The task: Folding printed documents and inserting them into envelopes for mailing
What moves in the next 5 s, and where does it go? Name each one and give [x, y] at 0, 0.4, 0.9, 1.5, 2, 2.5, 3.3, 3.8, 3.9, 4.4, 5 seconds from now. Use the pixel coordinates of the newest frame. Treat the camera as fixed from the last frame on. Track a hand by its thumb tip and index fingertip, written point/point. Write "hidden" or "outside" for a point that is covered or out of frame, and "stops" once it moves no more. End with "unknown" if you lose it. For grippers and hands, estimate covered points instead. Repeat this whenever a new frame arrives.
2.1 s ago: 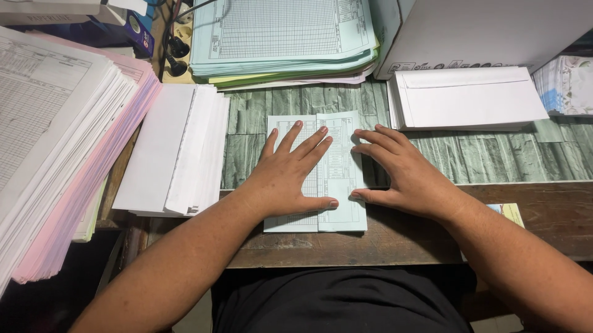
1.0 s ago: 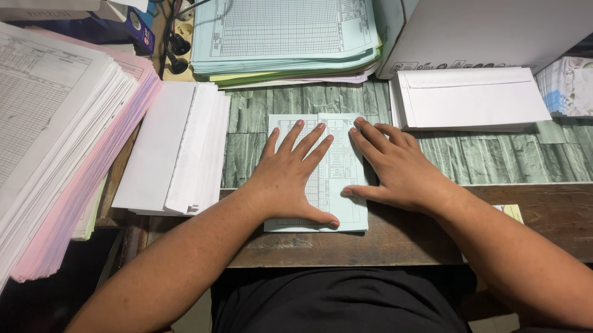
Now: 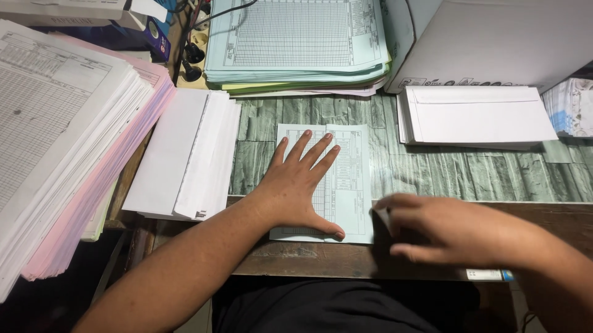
light green printed form: [322, 183] [325, 183] [331, 176] [347, 153] [333, 172] [334, 181] [352, 185] stops
left hand: [342, 241]/[338, 145] [344, 241]/[334, 140] [343, 237]/[335, 130] [295, 128]/[308, 113] [307, 161]/[298, 132] [304, 153]/[293, 134] [343, 196]/[344, 177] [347, 201]/[349, 167] stops
right hand: [391, 255]/[385, 237] [353, 199]/[362, 135] [372, 179]/[370, 134] [393, 165]/[386, 163] [377, 178]/[375, 169] [366, 180]/[361, 163] [368, 193]/[363, 153] [380, 209]/[369, 147] [377, 213]/[368, 148] [376, 213]/[367, 152] [376, 217]/[370, 156]

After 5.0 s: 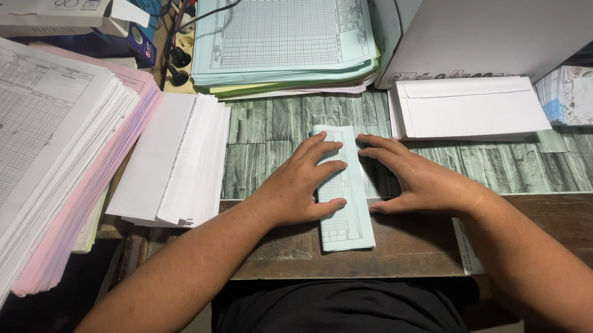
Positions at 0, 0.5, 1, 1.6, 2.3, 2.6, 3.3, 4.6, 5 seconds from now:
white envelope: [472, 106] [472, 106] [472, 106] [472, 106] [472, 106] [472, 106] [468, 108] [464, 110] [362, 184]
left hand: [341, 204]/[342, 169] [341, 204]/[342, 168] [341, 205]/[343, 166] [337, 257]/[326, 146] [331, 232]/[317, 134] [329, 238]/[323, 142] [349, 222]/[342, 148] [348, 224]/[342, 155] [353, 235]/[355, 168]
right hand: [368, 215]/[361, 154] [368, 216]/[361, 153] [356, 230]/[343, 147] [351, 236]/[343, 153] [352, 236]/[344, 152] [352, 235]/[343, 153] [476, 148]/[463, 111] [471, 134]/[483, 135] [368, 227]/[351, 154]

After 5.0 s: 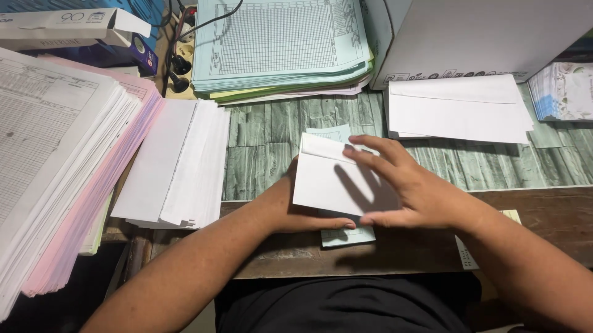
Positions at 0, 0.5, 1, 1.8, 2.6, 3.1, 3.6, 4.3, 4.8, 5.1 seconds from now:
light green printed form: [339, 185] [345, 188] [393, 223] [393, 223] [393, 223] [393, 223] [384, 183] [394, 143] [353, 177] [332, 189]
white envelope: [357, 180] [380, 193] [340, 171] [332, 172] [330, 182] [299, 159] [303, 159] [290, 151] [295, 164] [302, 175]
left hand: [350, 230]/[351, 166] [358, 222]/[345, 166] [293, 153]/[310, 163] [296, 147]/[284, 114] [341, 199]/[302, 106] [308, 166]/[272, 95] [312, 163]/[273, 96] [290, 149]/[272, 99] [304, 168]/[300, 105] [309, 179]/[313, 112]
right hand: [364, 222]/[346, 152] [379, 188]/[363, 154] [360, 167]/[350, 146] [366, 173]/[351, 157] [343, 186]/[341, 178] [352, 203]/[352, 172] [374, 201]/[368, 155] [435, 133]/[439, 124] [363, 164]/[357, 154] [350, 185]/[360, 118]

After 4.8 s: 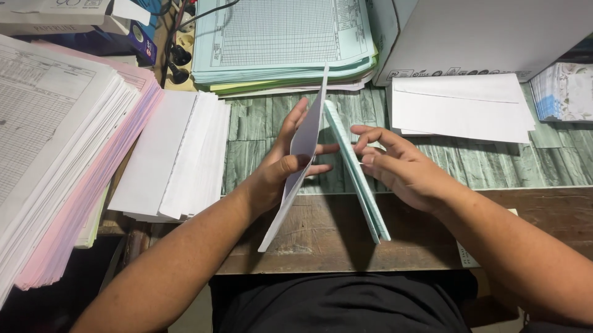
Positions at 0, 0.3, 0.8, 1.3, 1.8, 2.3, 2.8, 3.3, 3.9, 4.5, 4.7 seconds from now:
light green printed form: [358, 172] [336, 184] [418, 110] [361, 193] [364, 207] [368, 170] [358, 185] [374, 163] [349, 178] [353, 161] [353, 158]
white envelope: [299, 157] [306, 169] [309, 155] [303, 161] [304, 166] [305, 166] [302, 163] [305, 164] [302, 168] [316, 157] [316, 154]
left hand: [309, 162]/[305, 98] [314, 173]/[318, 105] [316, 147]/[272, 94] [315, 148]/[276, 97] [321, 152]/[290, 105] [317, 151]/[290, 107] [318, 148]/[285, 107] [322, 149]/[282, 106] [330, 159]/[284, 103] [305, 139]/[292, 103] [305, 138]/[292, 102]
right hand: [367, 159]/[361, 149] [354, 181]/[365, 113] [434, 113]/[438, 95] [367, 205]/[361, 193] [363, 192]/[350, 194] [379, 164]/[368, 157] [372, 198]/[349, 184] [377, 174]/[363, 167] [357, 192]/[343, 182] [385, 159]/[380, 134] [376, 159]/[384, 125]

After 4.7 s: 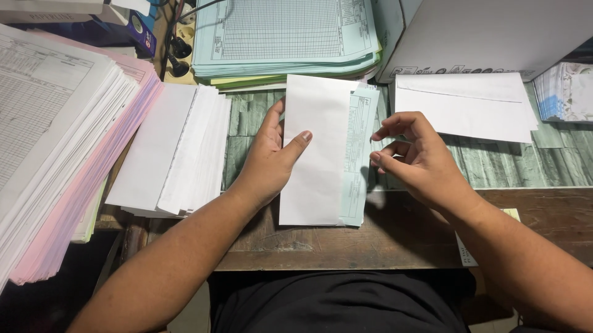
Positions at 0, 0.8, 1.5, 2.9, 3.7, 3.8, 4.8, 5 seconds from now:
light green printed form: [355, 155] [358, 139] hidden hidden hidden hidden hidden hidden
white envelope: [318, 151] [327, 152] [329, 160] [177, 151] [178, 151] [178, 151] [158, 145] [158, 145]
light green printed form: [284, 19] [284, 19] [284, 19] [284, 19] [284, 19] [284, 19] [292, 25] [293, 27]
left hand: [307, 134]/[294, 97] [326, 142]/[317, 108] [332, 154]/[298, 96] [214, 166]/[183, 119] [209, 153]/[181, 110] [210, 155]/[183, 111] [209, 143]/[187, 117] [222, 152]/[204, 115]
right hand: [378, 157]/[387, 122] [361, 169]/[357, 145] [381, 147]/[382, 118] [378, 167]/[349, 143] [337, 188]/[312, 166] [335, 174]/[313, 153] [362, 66]/[349, 61] [362, 68]/[355, 68]

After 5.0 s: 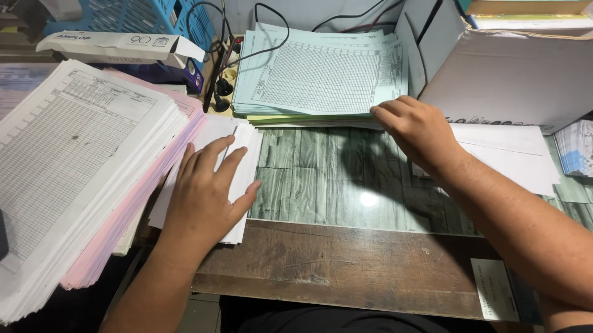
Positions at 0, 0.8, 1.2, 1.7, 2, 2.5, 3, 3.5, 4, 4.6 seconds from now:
light green printed form: [324, 76] [452, 223] [397, 201] [373, 215] [368, 217] [351, 211] [336, 210] stops
left hand: [254, 184]/[243, 150] [301, 216]/[301, 143] [320, 183]/[302, 139] [347, 257]/[357, 211] [346, 258]/[350, 204] [339, 248]/[340, 200] stops
right hand: [386, 115]/[379, 115] [592, 206]/outside [470, 147]/[470, 131] [457, 171]/[459, 130] [449, 186]/[465, 134] [438, 203]/[436, 174] [382, 231]/[375, 208] [374, 229]/[365, 206] stops

